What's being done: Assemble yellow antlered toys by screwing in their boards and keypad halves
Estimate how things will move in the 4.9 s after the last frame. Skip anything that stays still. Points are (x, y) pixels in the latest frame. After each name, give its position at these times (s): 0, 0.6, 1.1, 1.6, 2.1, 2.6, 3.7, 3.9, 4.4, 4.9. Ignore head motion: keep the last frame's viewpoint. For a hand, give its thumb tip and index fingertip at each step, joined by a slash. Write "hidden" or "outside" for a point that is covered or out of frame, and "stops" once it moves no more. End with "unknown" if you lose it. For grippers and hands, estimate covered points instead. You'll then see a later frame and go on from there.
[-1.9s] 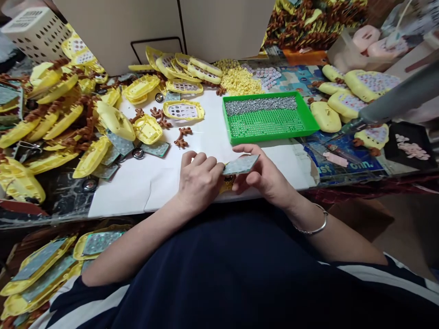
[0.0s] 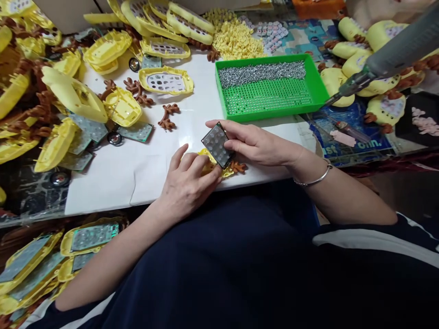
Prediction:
circuit board with grey button pad: (218, 144) (215, 149) (209, 156) (204, 170) (208, 166) (210, 167) (224, 163) (227, 163) stops
yellow back shell with brown antlers: (216, 165) (213, 169) (205, 170) (201, 170) (202, 170) (203, 170) (226, 164) stops
grey electric screwdriver: (398, 53) (398, 53) (398, 53) (398, 53) (398, 53) (398, 53) hidden hidden outside outside
left hand: (216, 176)/(220, 170) (214, 176)/(220, 170) (204, 180)/(192, 153) (202, 184)/(182, 141) (207, 185)/(182, 138) (209, 186)/(182, 138) (222, 170)/(226, 167) (222, 172)/(230, 170) (221, 171)/(228, 169) (220, 173)/(226, 169)
right hand: (223, 144)/(203, 129) (219, 148)/(203, 142) (209, 151)/(211, 152) (204, 157)/(190, 158) (205, 156)/(198, 158) (204, 156)/(199, 159) outside unknown

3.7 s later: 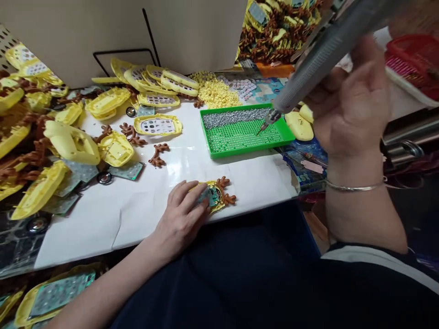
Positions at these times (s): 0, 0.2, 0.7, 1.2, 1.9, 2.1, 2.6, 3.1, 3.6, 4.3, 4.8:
grey electric screwdriver: (326, 55) (300, 49) (262, 40) (261, 50) (255, 102) (266, 122) (259, 127) (277, 97) (265, 37) (273, 32) (262, 124)
left hand: (207, 204)/(210, 201) (207, 206)/(214, 203) (206, 205)/(213, 202) (205, 206)/(211, 202) (207, 208)/(210, 204) (208, 208)/(212, 203) (207, 208)/(211, 204) (209, 208)/(212, 204) (195, 208)/(198, 192) (206, 207)/(203, 178) (207, 208)/(192, 170)
right hand: (315, 88)/(272, 81) (296, 72)/(301, 37) (227, 57)/(227, 43) (224, 71)/(217, 58) (232, 62)/(237, 95) (207, 137)/(219, 119) (199, 150)/(217, 130) (216, 124)/(223, 101) (215, 67)/(228, 67) (221, 62)/(232, 63) (172, 188)/(185, 143)

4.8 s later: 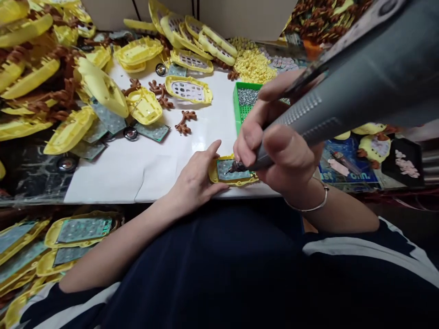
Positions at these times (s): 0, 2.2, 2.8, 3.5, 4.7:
grey electric screwdriver: (340, 96) outside stops
yellow front shell with key holes: (188, 90) (196, 88) (193, 62) (197, 114) (186, 110)
left hand: (230, 184)/(225, 143) (196, 92)/(197, 75) (202, 53)/(203, 49) (170, 79)/(202, 84) (160, 87)/(187, 84)
right hand: (267, 132)/(270, 90) (345, 66)/(338, 56) (283, 77)/(294, 67) (290, 65)/(296, 65) (179, 106)/(179, 113)

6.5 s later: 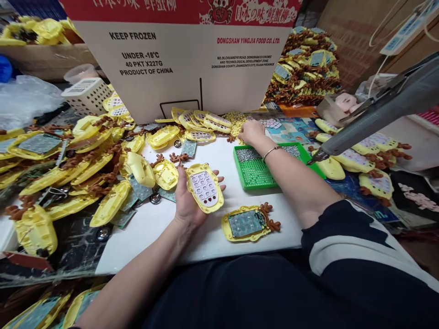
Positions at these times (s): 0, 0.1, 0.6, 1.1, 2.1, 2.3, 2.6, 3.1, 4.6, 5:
circuit board with grey button pad: (246, 224) (246, 224) (246, 224) (246, 224) hidden hidden hidden hidden (265, 215) (254, 211)
yellow back shell with brown antlers: (246, 225) (246, 225) (246, 225) (246, 225) (246, 225) hidden hidden hidden (265, 214) (254, 209)
yellow front shell with key holes: (204, 187) (205, 188) (205, 188) (204, 186) (207, 200) (207, 205) (214, 209) (210, 209) (230, 241) (216, 228)
pale lilac keypad: (203, 185) (203, 185) (203, 185) (203, 184) (206, 198) (206, 203) (213, 207) (209, 207) (229, 237) (214, 225)
small yellow button piece: hidden hidden hidden hidden hidden (214, 224) (221, 231) (218, 226) (232, 264) (224, 246)
left hand: (180, 168)/(208, 166) (180, 168)/(208, 166) (180, 168)/(209, 166) (178, 167)/(208, 164) (179, 179)/(211, 176) (179, 184)/(211, 185) (185, 187)/(218, 189) (179, 188)/(214, 185) (207, 205)/(244, 213) (185, 206)/(219, 200)
right hand: (239, 136)/(240, 133) (240, 134)/(242, 132) (241, 134)/(243, 131) (245, 132)/(243, 131) (220, 220)/(218, 218) (218, 241)/(217, 222) (222, 247)/(224, 226) (240, 249)/(234, 237) (280, 211)/(248, 208) (270, 210)/(245, 193)

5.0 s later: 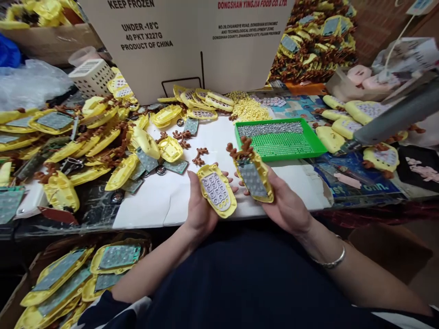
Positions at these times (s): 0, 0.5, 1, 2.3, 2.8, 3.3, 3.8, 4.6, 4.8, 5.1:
yellow back shell with brown antlers: (253, 176) (221, 183) (216, 182) (233, 223) (241, 225) (242, 224) (242, 224) (249, 227) (245, 223) (244, 216)
yellow front shell with key holes: (217, 190) (214, 192) (214, 189) (231, 226) (239, 228) (240, 222) (240, 221) (248, 225) (244, 220) (242, 212)
left hand: (188, 171)/(219, 166) (193, 173)/(224, 162) (221, 187)/(222, 160) (230, 217)/(233, 214) (244, 223)/(245, 216) (250, 232)/(250, 219) (248, 230)/(249, 220) (251, 236)/(256, 224) (247, 229)/(251, 219) (247, 221)/(248, 208)
right hand: (267, 170)/(244, 159) (220, 200)/(218, 166) (216, 207)/(218, 172) (238, 210)/(235, 208) (244, 215)/(242, 207) (243, 221)/(242, 218) (244, 222)/(247, 222) (248, 225)/(253, 227) (247, 222)/(248, 219) (250, 207)/(250, 209)

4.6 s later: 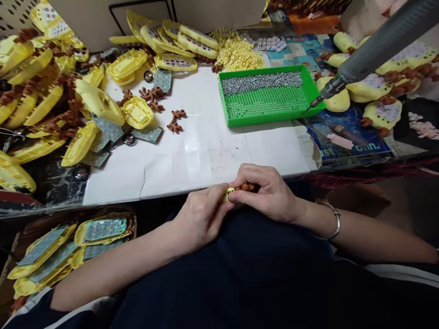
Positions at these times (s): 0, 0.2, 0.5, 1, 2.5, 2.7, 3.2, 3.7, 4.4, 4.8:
yellow back shell with brown antlers: (230, 194) (225, 190) (222, 183) (223, 188) (227, 178) (233, 180) (234, 189) (231, 186) (205, 145) (209, 157)
yellow front shell with key holes: (228, 192) (223, 187) (219, 179) (223, 184) (224, 174) (231, 176) (232, 184) (231, 183) (205, 155) (208, 161)
left hand: (231, 202)/(238, 191) (226, 196)/(232, 186) (225, 188)/(228, 175) (227, 196)/(233, 181) (223, 185)/(227, 169) (227, 190)/(232, 174) (228, 197)/(232, 188) (231, 197)/(230, 184) (207, 155)/(203, 133) (221, 167)/(215, 137)
right hand: (227, 193)/(233, 194) (226, 190)/(228, 186) (227, 173)/(227, 175) (223, 189)/(225, 185) (242, 171)/(237, 159) (234, 186)/(237, 157) (237, 189)/(234, 183) (237, 186)/(236, 174) (224, 164)/(219, 149) (223, 164)/(217, 146)

